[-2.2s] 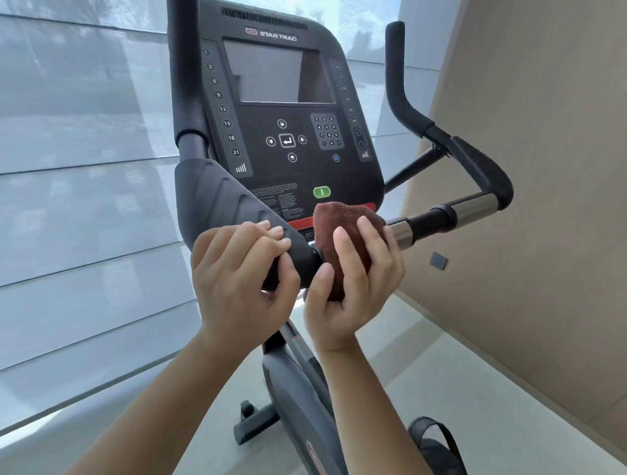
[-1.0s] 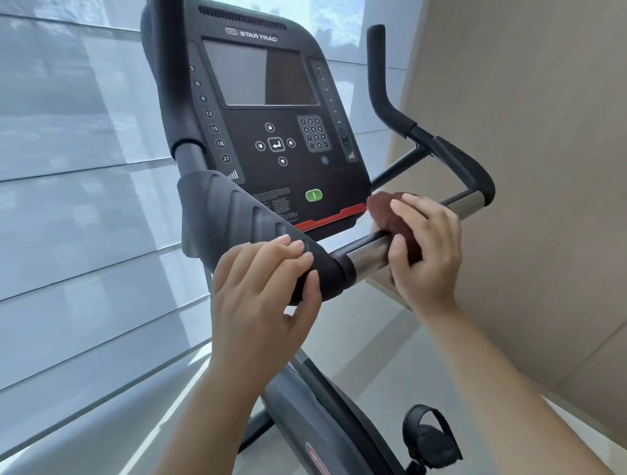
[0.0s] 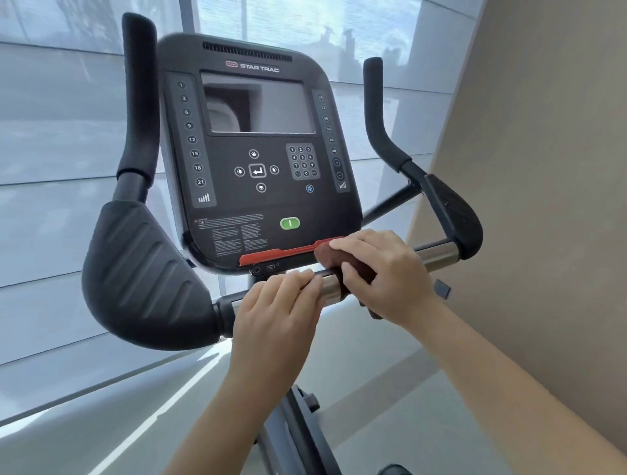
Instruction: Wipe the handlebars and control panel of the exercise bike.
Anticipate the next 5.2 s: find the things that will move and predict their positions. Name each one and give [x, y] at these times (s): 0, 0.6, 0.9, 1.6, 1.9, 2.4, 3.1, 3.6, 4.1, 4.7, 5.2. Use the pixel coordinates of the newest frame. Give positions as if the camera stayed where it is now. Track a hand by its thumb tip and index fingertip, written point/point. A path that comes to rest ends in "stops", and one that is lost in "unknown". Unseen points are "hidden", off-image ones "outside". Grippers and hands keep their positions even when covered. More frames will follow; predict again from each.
brown cleaning cloth: [343, 259] [377, 253] [368, 268] [435, 241] [407, 246] [419, 242] [458, 247] [460, 249] [428, 243] [391, 258] [409, 380]
left hand: [311, 294]/[310, 281] [314, 283]/[311, 282] [313, 287]/[310, 283] [351, 280]/[340, 273] [381, 281]/[377, 273] [377, 279]/[376, 269] [385, 272]/[379, 266] [380, 272]/[375, 267] [372, 290]/[376, 270] [328, 309]/[334, 291] [309, 401]/[319, 377]
right hand: [347, 258]/[334, 242] [373, 257]/[370, 239] [354, 284]/[359, 263] [435, 244]/[434, 227] [414, 242]/[403, 226] [424, 238]/[415, 224] [442, 253]/[453, 237] [444, 253]/[460, 239] [423, 245]/[430, 219] [374, 265]/[388, 236] [392, 374]/[420, 335]

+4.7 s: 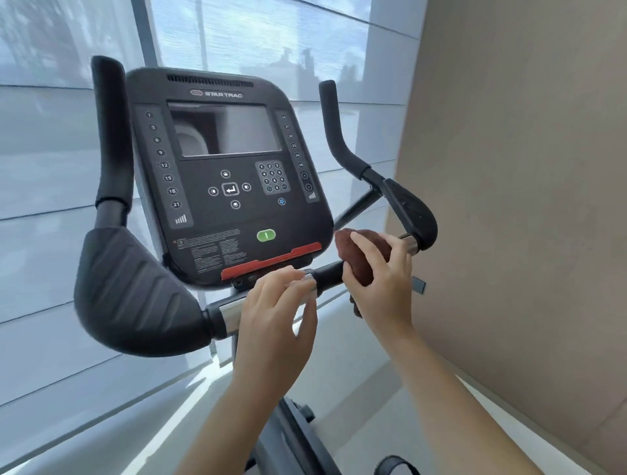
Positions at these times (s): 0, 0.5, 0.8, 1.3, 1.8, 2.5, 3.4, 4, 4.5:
brown cleaning cloth: [359, 255] [380, 354] [498, 473] hidden hidden outside outside [500, 220] [420, 197]
left hand: [306, 305]/[310, 288] [296, 386]/[303, 363] [378, 473]/[384, 440] outside unknown
right hand: [345, 263]/[354, 235] [365, 351]/[385, 314] [477, 461]/[507, 415] unknown

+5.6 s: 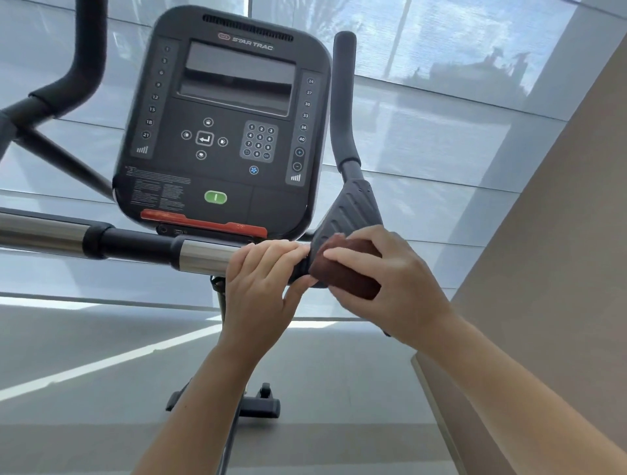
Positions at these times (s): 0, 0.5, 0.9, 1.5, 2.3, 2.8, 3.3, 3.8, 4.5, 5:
brown cleaning cloth: [348, 269] [369, 230] [370, 181] [366, 180] [360, 194] [363, 250] [347, 245] [386, 214] [389, 218] [367, 266]
right hand: [331, 283]/[327, 252] [350, 236]/[348, 206] [353, 184]/[350, 162] [354, 176]/[354, 154] [333, 189]/[331, 168] [349, 264]/[344, 224] [334, 253]/[324, 220] [375, 202]/[380, 177] [376, 201]/[378, 178] [351, 254]/[390, 239]

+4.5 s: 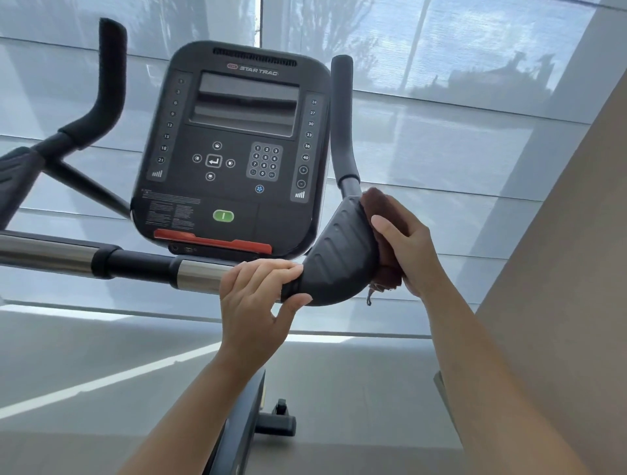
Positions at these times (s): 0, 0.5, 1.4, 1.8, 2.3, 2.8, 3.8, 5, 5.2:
brown cleaning cloth: [384, 235] [358, 284] [363, 260] [363, 202] [373, 235] [382, 142] [339, 82] [355, 177] [362, 172]
left hand: [308, 279]/[297, 271] [307, 282]/[299, 273] [299, 286]/[299, 273] [299, 290]/[297, 273] [306, 262]/[297, 272] [347, 173]/[342, 146] [342, 179]/[340, 160] [327, 179]/[308, 140] [327, 161]/[317, 135]
right hand: [370, 218]/[371, 195] [342, 272]/[382, 256] [347, 263]/[351, 225] [350, 206]/[344, 176] [361, 244]/[351, 206] [369, 148]/[374, 119] [331, 95]/[331, 71] [343, 187]/[333, 168] [349, 176]/[342, 153]

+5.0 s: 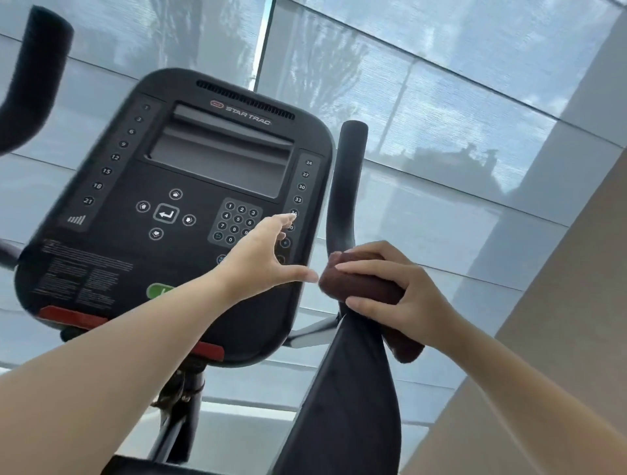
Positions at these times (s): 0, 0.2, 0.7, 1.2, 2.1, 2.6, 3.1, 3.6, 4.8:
brown cleaning cloth: [364, 287] [376, 282] [365, 242] [369, 192] [371, 174] [375, 178] [373, 254] [363, 208] [361, 164]
left hand: [321, 280]/[299, 213] [326, 255]/[313, 211] [332, 249]/[333, 223] [338, 260]/[338, 239] [339, 262]/[345, 246] [353, 268]/[358, 249] [354, 266]/[369, 253] [343, 260]/[347, 243] [337, 239]/[346, 242]
right hand: [345, 298]/[335, 267] [356, 284]/[350, 250] [351, 236]/[358, 211] [358, 187]/[368, 166] [366, 170]/[371, 152] [374, 174]/[377, 158] [367, 257]/[371, 235] [362, 212]/[363, 190] [373, 161]/[362, 139]

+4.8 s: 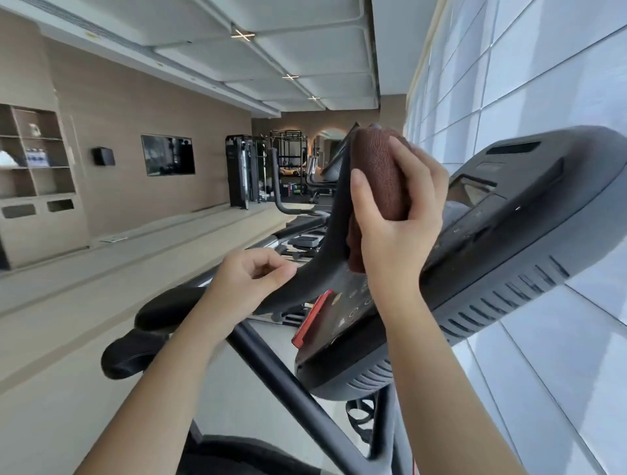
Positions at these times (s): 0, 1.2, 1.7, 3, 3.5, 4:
brown cleaning cloth: [377, 186] [397, 155] [403, 176] [358, 268] [375, 238] [326, 299]
left hand: [296, 265]/[299, 275] [297, 283]/[317, 261] [282, 289]/[305, 270] [286, 284]/[302, 267] [256, 297]/[279, 274] [251, 309]/[266, 280]
right hand: [358, 175]/[386, 148] [383, 144]/[407, 116] [389, 172]/[414, 145] [343, 252]/[366, 243] [358, 229]/[386, 218] [306, 283]/[347, 281]

